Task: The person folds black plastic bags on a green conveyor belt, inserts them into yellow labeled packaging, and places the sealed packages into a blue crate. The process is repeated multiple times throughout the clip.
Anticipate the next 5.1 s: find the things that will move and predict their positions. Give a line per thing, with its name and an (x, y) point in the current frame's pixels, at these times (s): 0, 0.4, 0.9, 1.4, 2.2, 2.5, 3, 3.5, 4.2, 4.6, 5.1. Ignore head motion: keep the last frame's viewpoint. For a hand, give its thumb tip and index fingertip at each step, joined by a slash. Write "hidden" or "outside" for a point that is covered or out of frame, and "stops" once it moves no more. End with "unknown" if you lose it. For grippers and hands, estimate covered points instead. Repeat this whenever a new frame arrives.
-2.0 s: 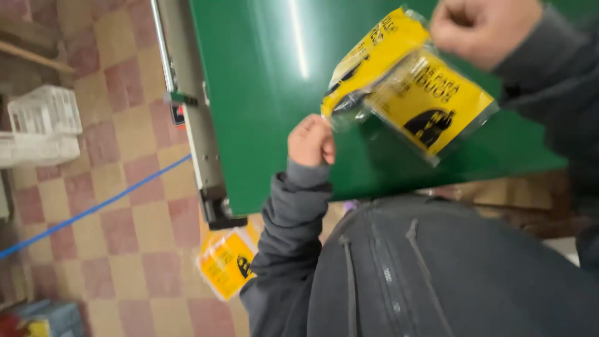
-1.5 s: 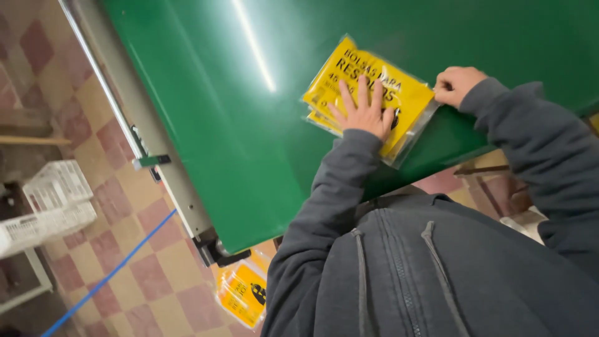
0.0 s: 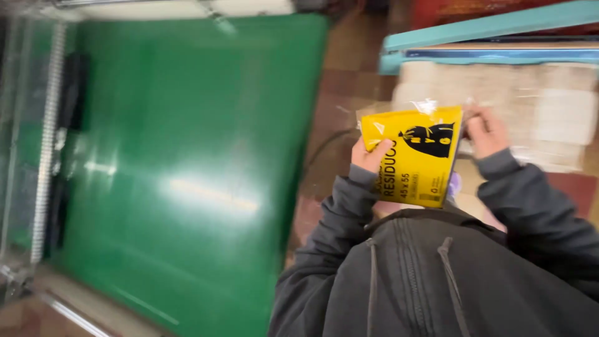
yellow trash bag package: (412, 157) (587, 66) (511, 68) (506, 74) (519, 61) stops
yellow trash bag package: (416, 161) outside (579, 64) (580, 68) (595, 62) (596, 61) (598, 58) (586, 66) (592, 49) stops
teal heat sealer arm: (496, 25) (496, 25) (496, 25) (496, 25) outside outside outside outside outside outside outside
left hand: (389, 141)/(388, 129) (536, 50)/(535, 56) (476, 51)/(468, 59) (470, 54)/(461, 59) (595, 75)/(593, 45) (596, 71)/(591, 42) outside (581, 120)/(585, 107) (545, 68)/(519, 43) (542, 83)/(514, 58) (539, 94)/(509, 70)
right hand: (472, 117)/(465, 110) outside outside outside (598, 7)/outside (592, 19)/(590, 16) (598, 15)/(596, 11) (593, 17)/(592, 13) (593, 12)/(595, 14) (598, 8)/outside outside

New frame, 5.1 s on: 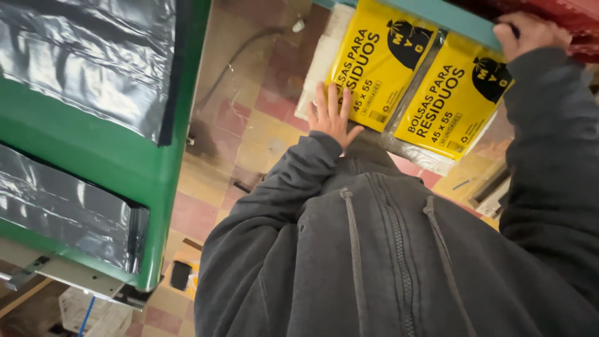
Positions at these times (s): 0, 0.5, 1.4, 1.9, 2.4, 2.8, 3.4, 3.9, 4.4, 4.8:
yellow trash bag package: (382, 66) (385, 90) (507, 216) outside hidden hidden hidden hidden hidden hidden
yellow trash bag package: (454, 98) (465, 122) (505, 210) outside hidden hidden hidden hidden hidden hidden
teal heat sealer arm: (454, 19) (495, 8) (495, 8) (495, 8) (495, 8) hidden hidden hidden hidden hidden
stack of black plastic bags: (64, 213) (64, 213) (64, 213) (64, 213) outside outside outside outside outside outside
left hand: (364, 127)/(346, 85) (370, 87)/(343, 51) (512, 227)/(494, 192) unknown
right hand: (508, 30)/(510, 21) (492, 121)/(514, 108) (566, 256)/outside outside unknown

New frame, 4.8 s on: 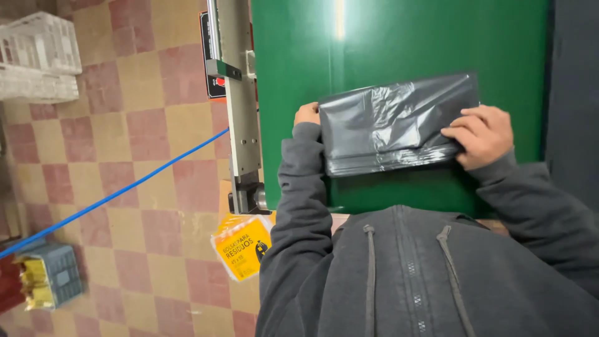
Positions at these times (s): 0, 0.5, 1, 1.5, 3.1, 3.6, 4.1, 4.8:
stack of black plastic bags: (398, 124) (401, 117) (413, 119) (425, 134) (397, 144) stops
stack of black plastic bags: (576, 89) (576, 89) (576, 89) (576, 89) (528, 93) (535, 120) (580, 101) (569, 114)
left hand: (325, 107)/(323, 106) (390, 109)/(389, 81) (360, 169)/(356, 164) (380, 128)/(376, 126) (476, 95)/(466, 94) (470, 89)/(455, 97) (560, 91)/(565, 57) (526, 163)/(518, 159)
right hand: (458, 140)/(445, 130) (372, 118)/(383, 82) (383, 179)/(379, 154) (446, 155)/(441, 153) unknown

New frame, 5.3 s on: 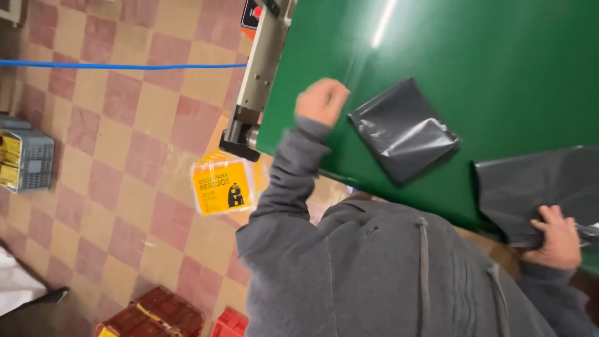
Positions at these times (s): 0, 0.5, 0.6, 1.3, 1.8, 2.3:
stack of black plastic bags: (541, 195) (583, 222) (586, 220) outside (560, 188) (545, 198)
left hand: (348, 93)/(345, 90) (554, 199)/(554, 201) (591, 164)/(572, 190) outside (277, 34)/(252, 22) (276, 18)/outside
right hand: (529, 245)/(535, 224) (536, 260)/(546, 238) (565, 251)/(578, 247) outside (561, 193)/(578, 178) (538, 198)/(563, 209)

